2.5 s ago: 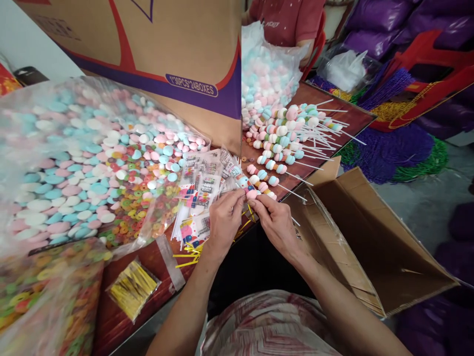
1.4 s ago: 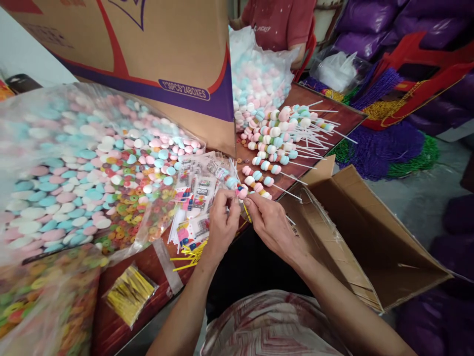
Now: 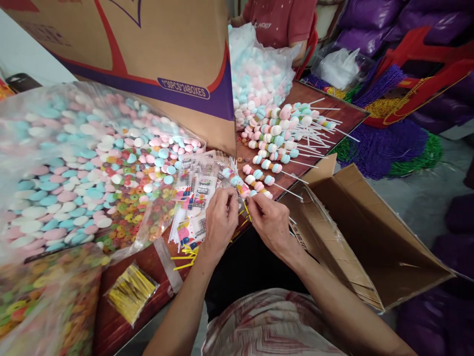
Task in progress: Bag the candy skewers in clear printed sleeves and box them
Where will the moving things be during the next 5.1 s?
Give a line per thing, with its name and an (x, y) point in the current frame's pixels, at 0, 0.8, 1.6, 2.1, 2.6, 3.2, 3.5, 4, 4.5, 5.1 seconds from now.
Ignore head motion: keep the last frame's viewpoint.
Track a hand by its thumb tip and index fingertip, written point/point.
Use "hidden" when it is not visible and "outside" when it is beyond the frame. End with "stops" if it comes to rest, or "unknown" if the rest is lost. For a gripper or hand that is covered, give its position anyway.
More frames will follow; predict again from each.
pastel marshmallow candy skewer: (236, 182) (236, 184) (232, 184) (224, 186) (221, 184) (229, 184) (229, 183) (228, 181) (213, 181) (207, 184)
clear printed plastic sleeve: (233, 179) (232, 181) (228, 181) (221, 184) (220, 182) (229, 183) (228, 182) (227, 180) (213, 181) (207, 184)
left hand: (235, 196)/(239, 197) (236, 198)/(241, 198) (229, 190)/(232, 193) (228, 180)/(228, 183) (245, 192)/(239, 188) (232, 192)/(229, 189) (230, 196)/(235, 193) (233, 201)/(238, 204) (222, 192)/(231, 195) (233, 197)/(236, 195)
right hand: (251, 197)/(252, 210) (250, 199)/(252, 213) (246, 199)/(245, 210) (241, 213)/(231, 196) (242, 211)/(231, 201) (242, 209)/(241, 220) (243, 210)/(240, 217) (241, 207)/(240, 218) (241, 202)/(243, 217) (233, 213)/(233, 225)

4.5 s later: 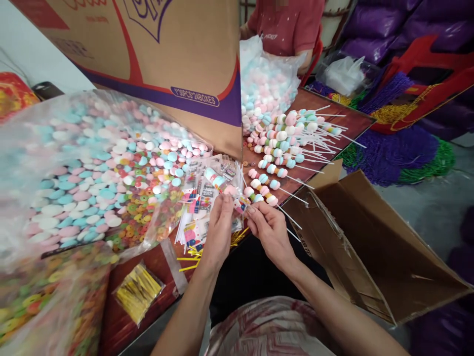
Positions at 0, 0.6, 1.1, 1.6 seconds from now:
pastel marshmallow candy skewer: (221, 184) (215, 187) (201, 189) (197, 190)
clear printed plastic sleeve: (221, 184) (215, 187) (201, 189) (197, 191)
left hand: (230, 195)/(237, 199) (240, 200)/(243, 198) (212, 215)/(207, 227) (210, 210)/(205, 212)
right hand: (248, 206)/(249, 220) (239, 216)/(239, 228) (222, 233)/(229, 252) (240, 230)/(240, 234)

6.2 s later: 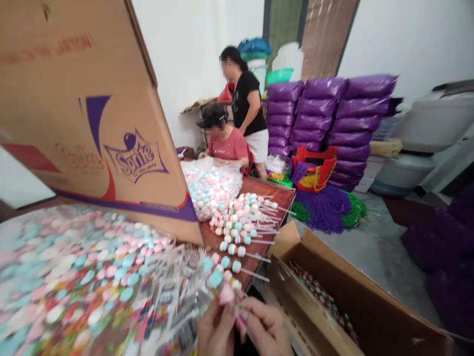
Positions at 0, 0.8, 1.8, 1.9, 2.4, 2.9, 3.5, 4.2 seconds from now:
pastel marshmallow candy skewer: (217, 279) (289, 293) hidden hidden hidden hidden hidden hidden
clear printed plastic sleeve: (216, 278) (289, 293) hidden hidden hidden hidden hidden hidden
pastel marshmallow candy skewer: (228, 277) (228, 277) (228, 277) (228, 277) (228, 277) (228, 277) (229, 287) (217, 317)
clear printed plastic sleeve: hidden (188, 333) (189, 312) (191, 308) (192, 309) (194, 309) (187, 309) (186, 313)
left hand: (235, 291)/(241, 293) (171, 350)/(172, 331) (178, 316)/(179, 316) (189, 323)/(191, 317) (191, 321)/(192, 323) (186, 321)/(187, 321) (159, 310)/(163, 315) (160, 304)/(165, 307)
right hand: (240, 306)/(233, 322) (242, 326)/(238, 326) (191, 331)/(197, 339) (198, 325)/(206, 340) (208, 324)/(217, 342) (219, 316)/(230, 344) (242, 305)/(238, 309) (242, 333)/(232, 334)

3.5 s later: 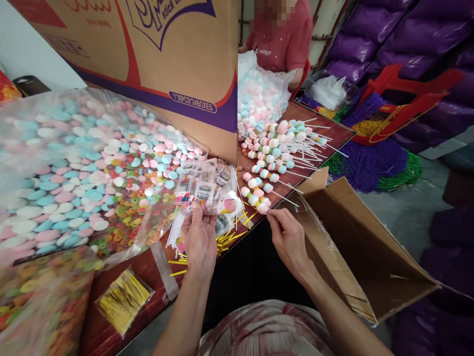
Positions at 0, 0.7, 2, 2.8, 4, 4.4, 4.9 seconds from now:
pastel marshmallow candy skewer: (254, 201) (243, 217) (234, 216) stops
clear printed plastic sleeve: (221, 205) (222, 207) (228, 204) (230, 201) (227, 208) (230, 208) (231, 209)
left hand: (197, 199)/(200, 204) (199, 194)/(202, 198) (227, 202)/(232, 207) (233, 198)/(241, 202) (223, 195)/(229, 202) (223, 194)/(231, 203) (225, 195)/(235, 202)
right hand: (271, 215)/(265, 217) (271, 232)/(262, 230) (253, 232)/(243, 233) (253, 228)/(247, 231) (257, 227)/(251, 228) (246, 227)/(249, 212) (244, 219)/(240, 214)

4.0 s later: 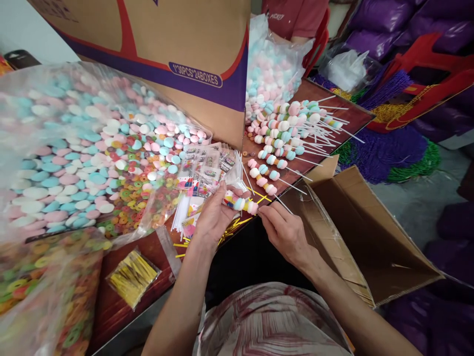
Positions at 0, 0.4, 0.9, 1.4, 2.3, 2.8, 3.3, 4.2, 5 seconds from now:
pastel marshmallow candy skewer: (238, 203) (240, 202) (240, 200) (236, 198) (229, 201) (228, 199) (230, 194) (228, 192) (224, 197)
clear printed plastic sleeve: (231, 194) (234, 195) (235, 195) (231, 192) (224, 194) (223, 192) (227, 188) (223, 186) (219, 190)
left hand: (227, 180)/(234, 188) (227, 179)/(235, 189) (229, 181)/(240, 188) (231, 182)/(241, 187) (234, 183)/(234, 186) (230, 180)/(232, 184) (247, 189)/(245, 195) (224, 175)/(231, 182) (215, 179)/(226, 185)
right hand: (261, 214)/(255, 215) (250, 213)/(254, 199) (248, 205)/(244, 200) (246, 208)/(240, 199) (247, 216)/(231, 203) (249, 219)/(240, 199) (247, 218)/(236, 202) (246, 207)/(239, 207) (244, 219)/(232, 205)

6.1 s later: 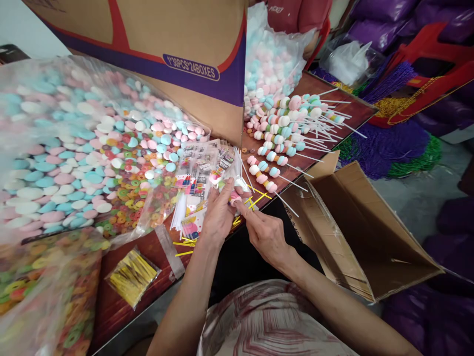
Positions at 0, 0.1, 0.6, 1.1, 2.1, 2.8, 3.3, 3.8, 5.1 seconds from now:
pastel marshmallow candy skewer: (225, 189) (227, 188) (225, 183) (229, 174) (236, 172) (216, 179) (202, 179) (207, 176) (232, 173)
clear printed plastic sleeve: (221, 184) (222, 183) (222, 179) (227, 171) (235, 171) (215, 178) (202, 177) (207, 174) (232, 171)
gold twist tie: hidden hidden hidden hidden hidden hidden hidden (242, 206) (230, 193)
left hand: (238, 178)/(235, 185) (245, 183)/(242, 188) (245, 181)/(243, 187) (241, 190)/(242, 195) (234, 188)/(242, 189) (238, 197)/(244, 193) (215, 202)/(218, 203) (214, 194)/(210, 199) unknown
right hand: (249, 215)/(234, 201) (247, 213)/(233, 198) (246, 212)/(232, 196) (248, 204)/(240, 194) (248, 201)/(245, 205) (235, 211)/(238, 225) (244, 209)/(244, 218) (250, 208)/(245, 212) (233, 194)/(234, 201)

